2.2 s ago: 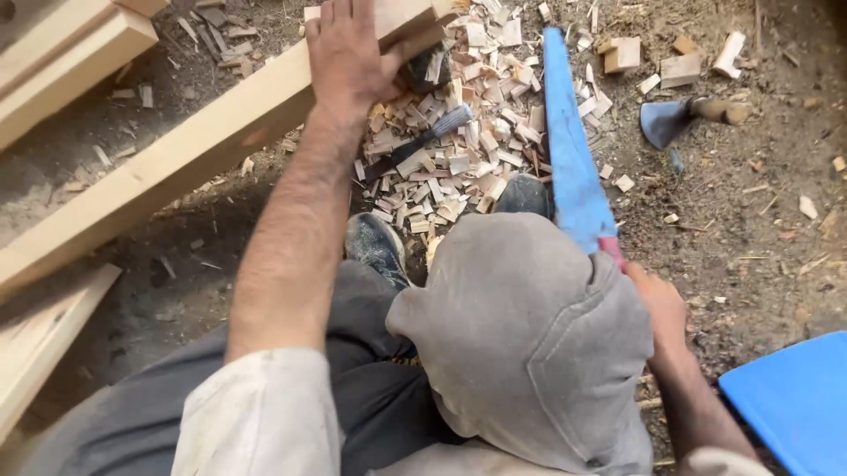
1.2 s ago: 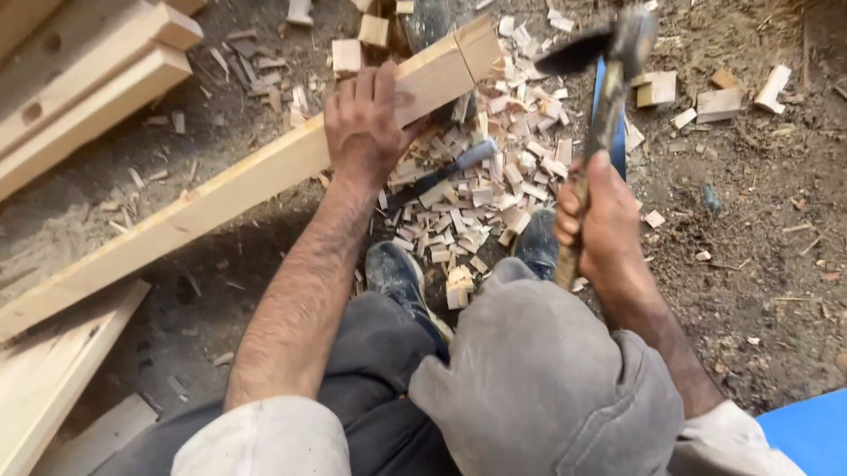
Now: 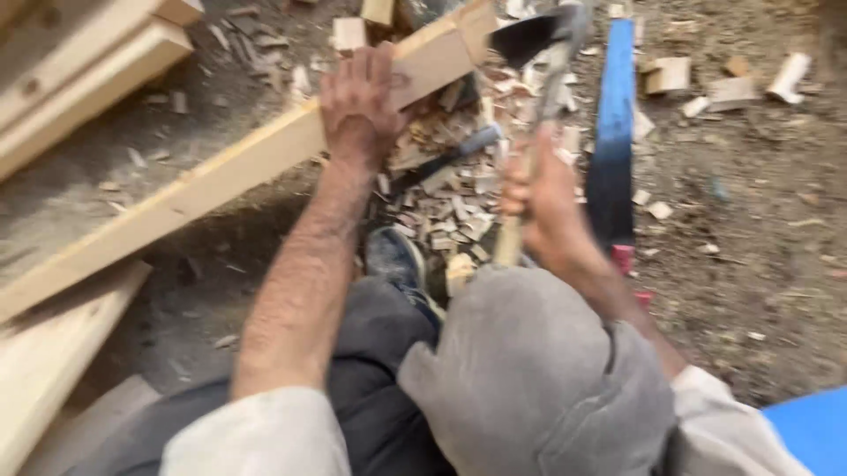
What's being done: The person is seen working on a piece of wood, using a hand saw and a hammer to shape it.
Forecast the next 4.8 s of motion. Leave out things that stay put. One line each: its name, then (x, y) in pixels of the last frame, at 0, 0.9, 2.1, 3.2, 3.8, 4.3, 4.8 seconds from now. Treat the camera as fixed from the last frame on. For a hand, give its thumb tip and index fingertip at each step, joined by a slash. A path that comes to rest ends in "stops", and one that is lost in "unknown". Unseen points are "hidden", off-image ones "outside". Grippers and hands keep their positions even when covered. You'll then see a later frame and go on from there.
adze hammer with wooden handle: (543, 112) (526, 124) (666, 65) (557, 111) (552, 85) (623, 61) (581, 87)
notched wooden beam with dark streak: (238, 169) (231, 160) (237, 162) (231, 174) (243, 144) (247, 152) (247, 144)
left hand: (428, 89)/(389, 50) (422, 88)/(377, 44) (419, 97)/(376, 42) (422, 132)/(382, 48) (407, 115)/(365, 29) stops
right hand: (560, 125)/(530, 143) (555, 136)/(528, 160) (642, 80)/(605, 100) (552, 157)/(537, 175) (548, 121)/(524, 141) (581, 52)/(550, 72) (570, 67)/(533, 91)

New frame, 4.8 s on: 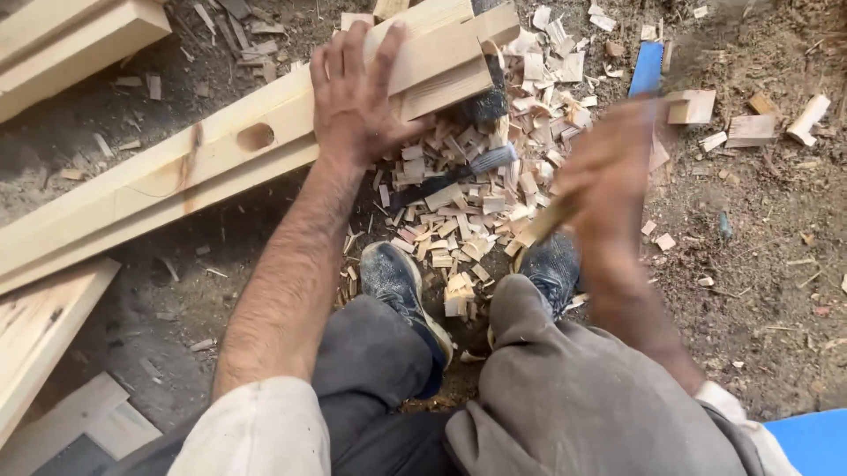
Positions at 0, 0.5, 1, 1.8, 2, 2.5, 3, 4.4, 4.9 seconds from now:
hand saw with red handle: (643, 82) (643, 82) (643, 82) (643, 82) (643, 82) (643, 82) (643, 82) (509, 99) (568, 208)
adze hammer with wooden handle: (635, 132) (673, 132) (647, 120) (677, 104) (535, 95) (577, 132) (788, 161) (771, 157) (771, 157)
notched wooden beam with dark streak: (245, 153) (246, 162) (241, 158) (241, 156) (236, 150) (232, 159) (282, 130) (186, 129) (197, 128)
left hand: (431, 125)/(391, 28) (432, 127)/(395, 34) (433, 123)/(392, 27) (436, 121)/(388, 26) (435, 122)/(387, 21) (429, 124)/(381, 27) (401, 5)/(372, 37) (422, 14)/outside (420, 18)/outside
right hand: (631, 114)/(582, 130) (683, 123)/(628, 137) (671, 105)/(608, 132) (690, 96)/(635, 110) (549, 128)/(530, 142) (589, 146)/(553, 162) (793, 168)/(768, 175) (536, 196)/(533, 221) (632, 386)/(632, 379)

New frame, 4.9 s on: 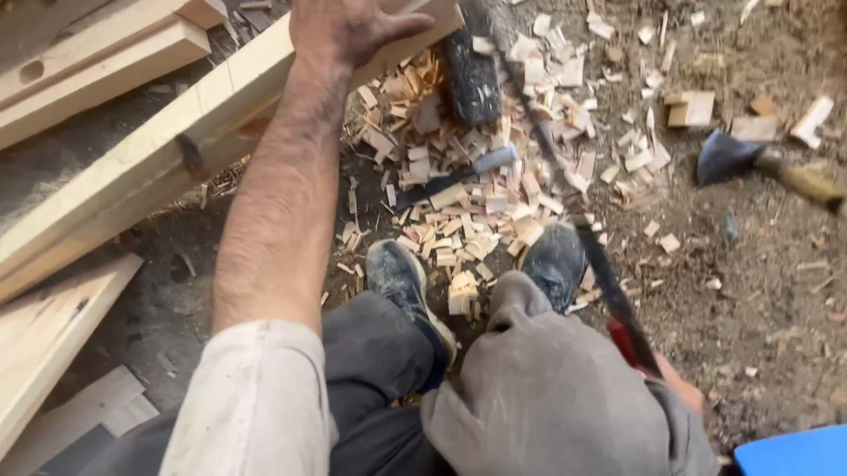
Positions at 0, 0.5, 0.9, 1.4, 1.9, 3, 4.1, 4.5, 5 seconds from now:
hand saw with red handle: (569, 212) (513, 91) (627, 289) (602, 101) stops
adze hammer with wooden handle: (765, 161) (765, 161) (765, 161) (765, 161) (744, 143) (581, 152) (642, 122) (607, 120) (567, 122)
notched wooden beam with knot at end: hidden (217, 139) (217, 139) (227, 147) (253, 151) (243, 161) (248, 157) (247, 163) (244, 166)
left hand: (424, 33)/outside (437, 54)/(380, 2) (439, 47)/outside (410, 60)/(376, 13) (425, 87)/(398, 44) (414, 90)/(382, 60) (426, 82)/(388, 44) (418, 86)/(385, 55) (435, 134)/(406, 92)
right hand: (640, 394)/(640, 387) (537, 178)/(540, 207) (658, 412)/(659, 390) (738, 239)/(690, 246) (734, 161)/(714, 161) (612, 136)/(568, 149) (666, 110)/(616, 120) (620, 131)/(577, 147) (570, 158)/(537, 176)

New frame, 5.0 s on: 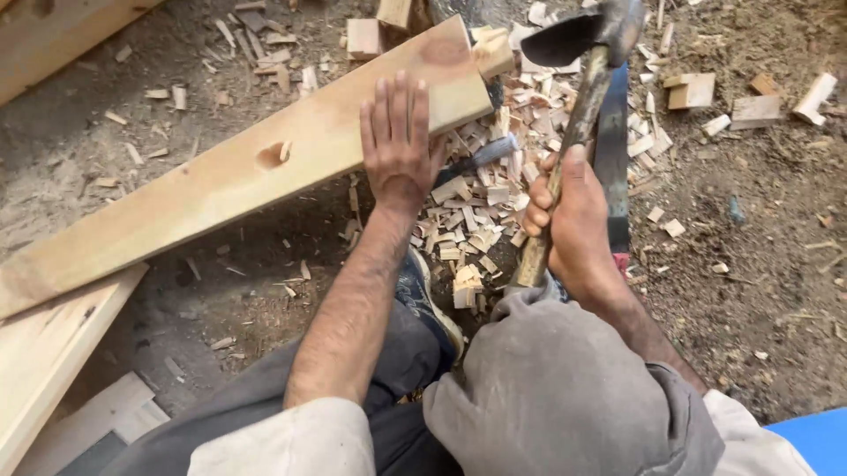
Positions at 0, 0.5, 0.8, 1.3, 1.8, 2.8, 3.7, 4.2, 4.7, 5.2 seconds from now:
adze hammer with wooden handle: (582, 116) (681, 117) (622, 118) (678, 139) (664, 137) (543, 110) (545, 122) (585, 113) (602, 130) (563, 96)
notched wooden beam with knot at end: (258, 169) (265, 166) (258, 170) (256, 176) (250, 173) (252, 170) (255, 179) (258, 169) (299, 142) (288, 143)
left hand: (445, 131)/(416, 90) (447, 147)/(400, 50) (443, 145)/(397, 53) (440, 148)/(392, 53) (438, 140)/(389, 48) (438, 142)/(389, 47) (433, 144)/(384, 50) (417, 139)/(385, 51) (420, 152)/(392, 64) (399, 138)/(386, 44)
right hand: (584, 152)/(550, 171) (654, 144)/(608, 145) (637, 131)/(595, 143) (612, 131)/(570, 144) (721, 127)/(666, 113) (534, 149)/(515, 168) (543, 157)/(523, 171) (572, 168)/(549, 184) (584, 171)/(562, 184) (538, 147)/(518, 158)

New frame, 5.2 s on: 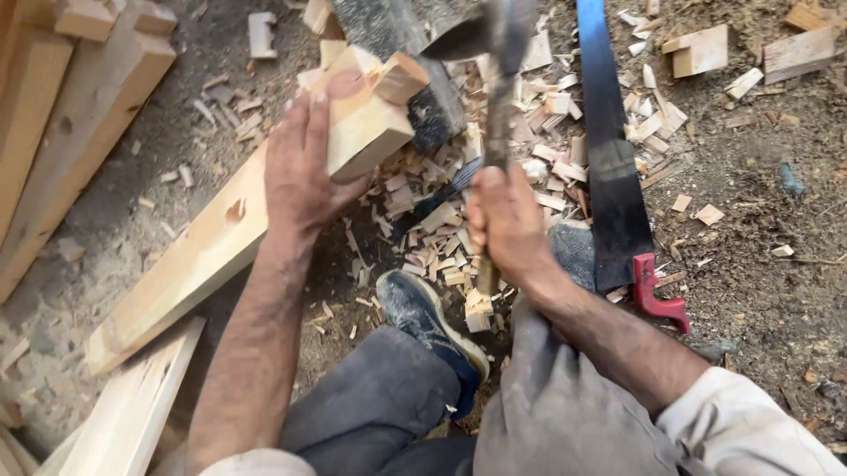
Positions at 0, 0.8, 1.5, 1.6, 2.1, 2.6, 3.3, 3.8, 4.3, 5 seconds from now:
adze hammer with wooden handle: (498, 119) (577, 111) (515, 111) (602, 106) (516, 126) (453, 143) (455, 159) (572, 63) (521, 62) (473, 97)
notched wooden beam with knot at end: (251, 218) (246, 220) (231, 227) (236, 226) (228, 235) (229, 241) (223, 244) (233, 215) (211, 209) (228, 221)
left hand: (367, 175)/(318, 97) (368, 173)/(314, 96) (369, 173)/(310, 99) (368, 169)/(311, 99) (371, 174)/(311, 99) (373, 175)/(314, 100) (371, 175)/(308, 105) (302, 108)/(306, 124) (362, 125)/(280, 112) (370, 151)/(306, 100)
right hand: (489, 174)/(475, 186) (549, 148)/(517, 165) (516, 145)/(493, 160) (565, 133)/(530, 138) (516, 158)/(495, 166) (454, 188)/(457, 205) (458, 198)/(463, 220) (546, 115)/(548, 128) (515, 128)/(511, 144) (478, 148)/(465, 173)

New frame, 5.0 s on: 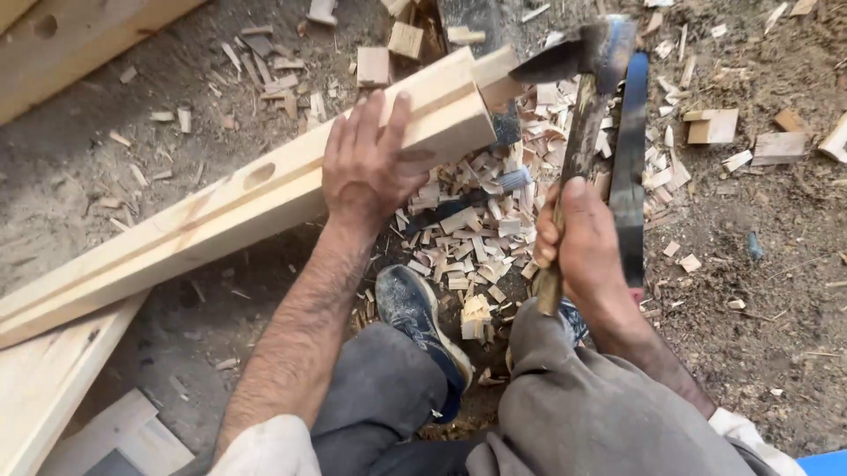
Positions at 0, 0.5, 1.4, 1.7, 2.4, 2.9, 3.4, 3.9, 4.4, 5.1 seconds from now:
adze hammer with wooden handle: (582, 132) (584, 143) (564, 149) (708, 168) (617, 167) (546, 161) (576, 192) (560, 158) (582, 164) (540, 165)
notched wooden beam with knot at end: (265, 196) (263, 206) (260, 204) (260, 201) (263, 202) (253, 198) (261, 202) (252, 208) (230, 197) (234, 180)
left hand: (431, 157)/(398, 89) (442, 161)/(406, 105) (439, 158)/(403, 102) (434, 158)/(399, 95) (438, 167)/(399, 93) (432, 152)/(392, 90) (423, 156)/(389, 89) (426, 151)/(385, 94) (390, 119)/(372, 76) (373, 115)/(363, 56)
right hand: (576, 180)/(548, 201) (586, 182)/(563, 201) (566, 194)/(533, 216) (638, 177)/(597, 196) (589, 199)/(575, 201) (548, 204)/(523, 224) (594, 214)/(556, 239) (557, 185)/(533, 204) (604, 152)/(558, 170) (553, 173)/(530, 199)

